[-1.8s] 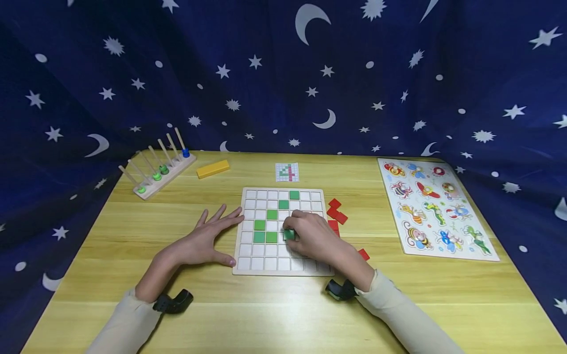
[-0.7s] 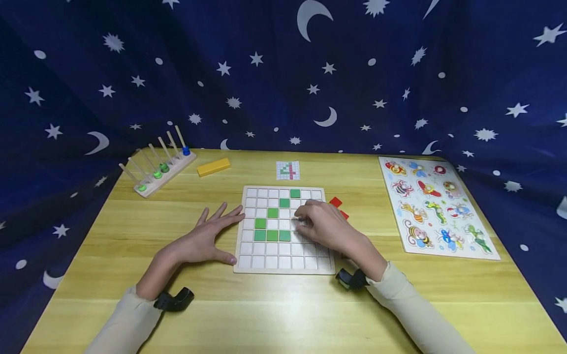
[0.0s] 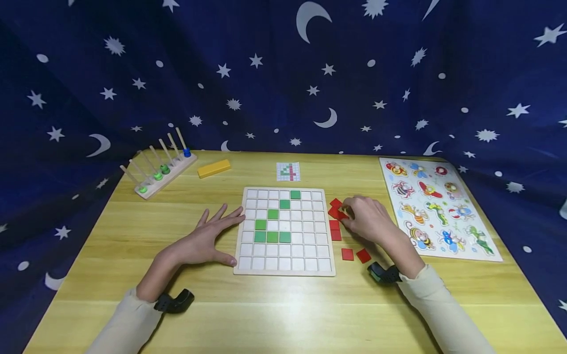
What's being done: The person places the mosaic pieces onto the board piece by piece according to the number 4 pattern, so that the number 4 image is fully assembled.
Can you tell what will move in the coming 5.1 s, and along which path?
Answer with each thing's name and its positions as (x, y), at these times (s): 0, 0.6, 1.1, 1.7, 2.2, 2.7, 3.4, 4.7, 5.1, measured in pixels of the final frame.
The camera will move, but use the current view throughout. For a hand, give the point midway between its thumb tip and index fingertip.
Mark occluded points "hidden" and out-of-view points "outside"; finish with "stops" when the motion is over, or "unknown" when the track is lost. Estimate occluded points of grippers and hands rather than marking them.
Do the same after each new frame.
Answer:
red square tile: (342, 216) (344, 216) (347, 214) (319, 206) (300, 203) (295, 205) stops
right hand: (349, 217) (350, 218) (356, 217) (325, 209) (305, 205) (302, 207) (321, 202) (346, 204) (346, 203)

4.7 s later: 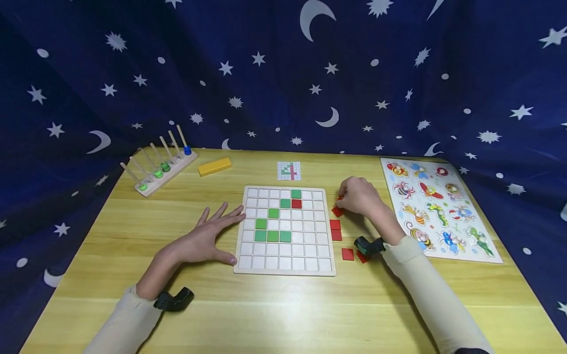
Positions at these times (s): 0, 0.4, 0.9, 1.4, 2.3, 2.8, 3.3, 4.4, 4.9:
red square tile: (340, 200) (339, 199) (334, 194) (316, 202) (297, 212) stops
right hand: (347, 204) (347, 203) (336, 197) (318, 204) (299, 216) (302, 213) (335, 211) (348, 212) (335, 212)

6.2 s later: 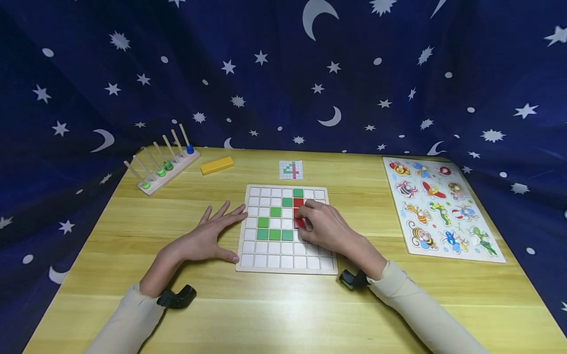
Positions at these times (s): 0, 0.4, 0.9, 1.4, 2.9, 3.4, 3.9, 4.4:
red square tile: hidden hidden hidden hidden (335, 213) (320, 223) (307, 228) (299, 235)
right hand: (305, 225) (305, 226) (304, 225) (332, 218) (341, 217) (324, 228) (311, 233) (306, 238)

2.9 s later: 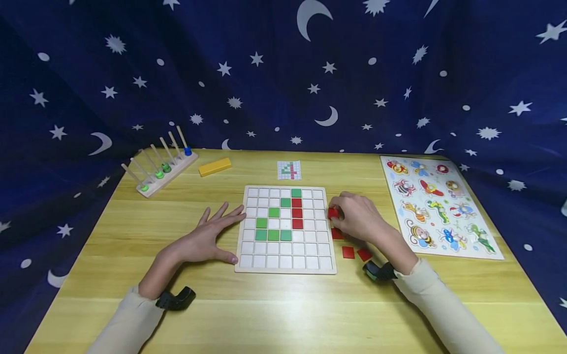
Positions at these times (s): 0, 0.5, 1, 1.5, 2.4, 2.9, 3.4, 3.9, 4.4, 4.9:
red square tile: (333, 212) (317, 223) (304, 228) (298, 234) stops
red square tile: (337, 234) (337, 234) (337, 234) (337, 234) (337, 234) (337, 234) (338, 235) (340, 233) (324, 234) (308, 245)
right hand: (339, 217) (322, 227) (309, 233) (304, 238) (312, 238) (347, 240) (341, 239) (343, 237) (328, 239) (310, 250)

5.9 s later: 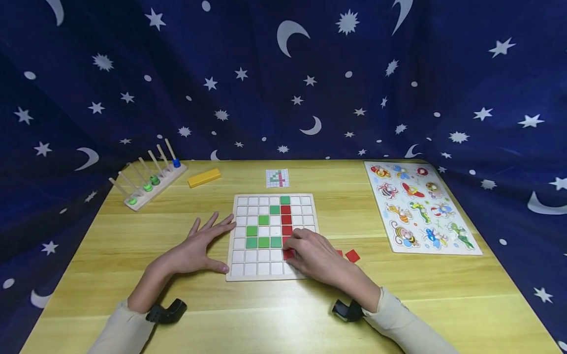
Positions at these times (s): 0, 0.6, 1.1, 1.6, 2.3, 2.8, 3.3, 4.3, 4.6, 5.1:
red square tile: (353, 256) hidden hidden (351, 255) (324, 250) (298, 258) (289, 266) stops
right hand: (291, 259) (317, 262) (343, 260) (358, 259) (328, 255) (303, 265) (293, 271) (317, 260) (336, 260) (342, 258)

